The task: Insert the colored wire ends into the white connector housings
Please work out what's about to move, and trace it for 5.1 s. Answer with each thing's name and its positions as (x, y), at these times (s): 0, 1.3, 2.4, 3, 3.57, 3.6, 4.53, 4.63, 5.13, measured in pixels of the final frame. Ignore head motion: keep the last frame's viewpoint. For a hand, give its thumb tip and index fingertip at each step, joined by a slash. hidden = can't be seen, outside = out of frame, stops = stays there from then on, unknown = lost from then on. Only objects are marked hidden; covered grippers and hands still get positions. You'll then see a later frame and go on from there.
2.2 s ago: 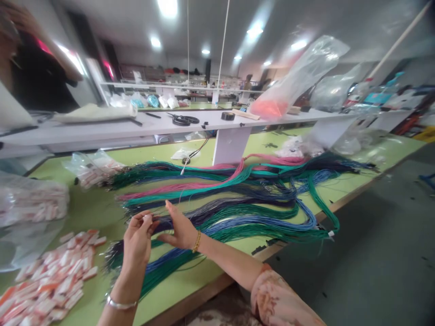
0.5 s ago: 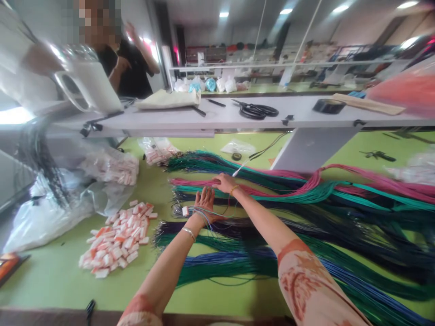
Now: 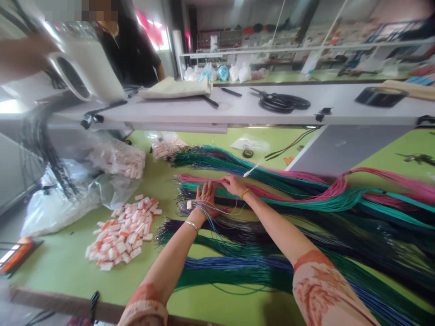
white connector with looped colored wires: (190, 205) (188, 205) (187, 212) (185, 216) (181, 210) (181, 211) (183, 209) (184, 208) (196, 215)
left hand: (225, 208)/(216, 185) (221, 203)/(211, 188) (218, 204)/(212, 190) (217, 210)/(210, 202) (209, 202)/(198, 198) (208, 202)/(198, 199) (211, 204)/(204, 193) (210, 204)/(207, 195) (197, 212)/(201, 209)
right hand: (222, 182)/(221, 182) (207, 181)/(207, 175) (214, 182)/(212, 180) (208, 193)/(208, 188) (195, 189)/(195, 187) (194, 189)/(194, 187) (207, 187)/(205, 183) (201, 204)/(201, 196) (220, 229)/(218, 231)

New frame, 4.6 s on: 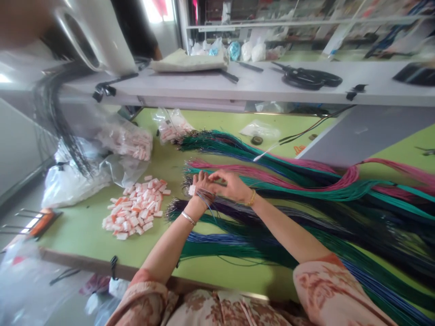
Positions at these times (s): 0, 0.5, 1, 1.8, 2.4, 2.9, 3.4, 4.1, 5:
white connector with looped colored wires: (192, 190) (205, 195) (209, 212) (251, 189) (354, 187) (331, 195) stops
left hand: (217, 187)/(214, 179) (206, 193)/(209, 191) (207, 205)/(208, 206) (229, 210)/(229, 196) unknown
right hand: (210, 186)/(209, 178) (229, 208)/(227, 210) (219, 229)/(220, 204) (261, 205)/(252, 203) (350, 201)/(332, 203) unknown

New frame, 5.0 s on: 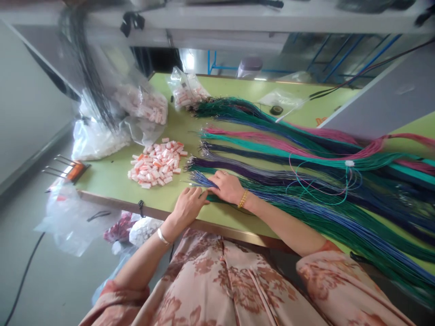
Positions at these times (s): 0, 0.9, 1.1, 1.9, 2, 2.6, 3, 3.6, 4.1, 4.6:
left hand: (208, 202)/(206, 195) (206, 188)/(207, 184) (212, 188)/(211, 175) unknown
right hand: (209, 189)/(210, 181) (218, 177)/(217, 175) (219, 170)/(216, 166) (228, 162)/(226, 159) (230, 161)/(229, 158) (239, 153)/(234, 152) (239, 145)/(236, 143) (225, 130)/(226, 130) (228, 133)/(227, 129) (249, 179)/(244, 176)

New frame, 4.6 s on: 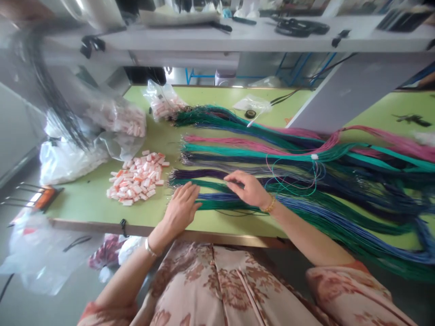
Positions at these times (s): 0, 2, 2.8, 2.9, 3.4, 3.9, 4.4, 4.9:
small white and orange connector housing: hidden hidden (152, 191) (154, 190) (177, 191) (204, 189) (200, 188) (195, 191)
thin green wire: hidden hidden hidden hidden (196, 188) (218, 190) (212, 193) (206, 196)
left hand: (198, 202)/(201, 188) (148, 194)/(147, 185) (153, 190)/(149, 183) (156, 192)/(152, 183) (178, 194)/(178, 182) (204, 193)/(203, 185) (199, 190)/(198, 181) (195, 194)/(195, 184)
right hand: (228, 185)/(224, 182) (197, 206)/(195, 207) (205, 192)/(208, 190) (202, 192)/(204, 185) (185, 188)/(189, 187) (218, 193)/(218, 196) (304, 160)/(306, 166) (208, 199)/(209, 199)

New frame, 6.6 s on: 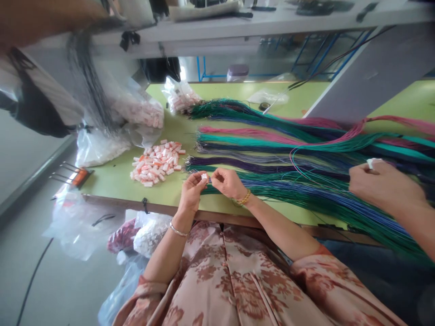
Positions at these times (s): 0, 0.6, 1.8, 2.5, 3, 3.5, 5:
small white and orange connector housing: (205, 177) (203, 177) (196, 183) (198, 181) (200, 178) (206, 177) (206, 178)
thin green wire: (211, 179) (210, 179) (213, 188) (215, 186) hidden hidden hidden
thin dark wire: hidden hidden hidden hidden (205, 165) (232, 201) (233, 208)
left hand: (208, 178)/(205, 174) (205, 178)/(202, 175) (199, 185)/(196, 180) (199, 183)/(198, 179) (202, 180)/(200, 175) (205, 180)/(205, 173) (207, 180)/(206, 174)
right hand: (211, 182)/(214, 184) (210, 183)/(213, 185) (217, 174)/(217, 176) (215, 169)/(215, 170) (205, 168)/(206, 169) (214, 181)/(215, 181) (215, 183)/(216, 184)

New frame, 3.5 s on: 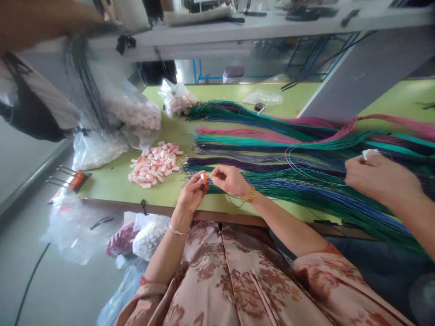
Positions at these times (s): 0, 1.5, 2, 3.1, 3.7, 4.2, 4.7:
thin dark wire: (230, 200) (231, 207) (232, 209) (231, 211) (232, 210) (232, 201) (232, 203)
right hand: (211, 180)/(213, 181) (212, 182)/(213, 184) (212, 182)/(214, 184) (210, 181)/(211, 184) (208, 181)/(210, 185) (212, 168)/(212, 168) (214, 166)/(214, 165)

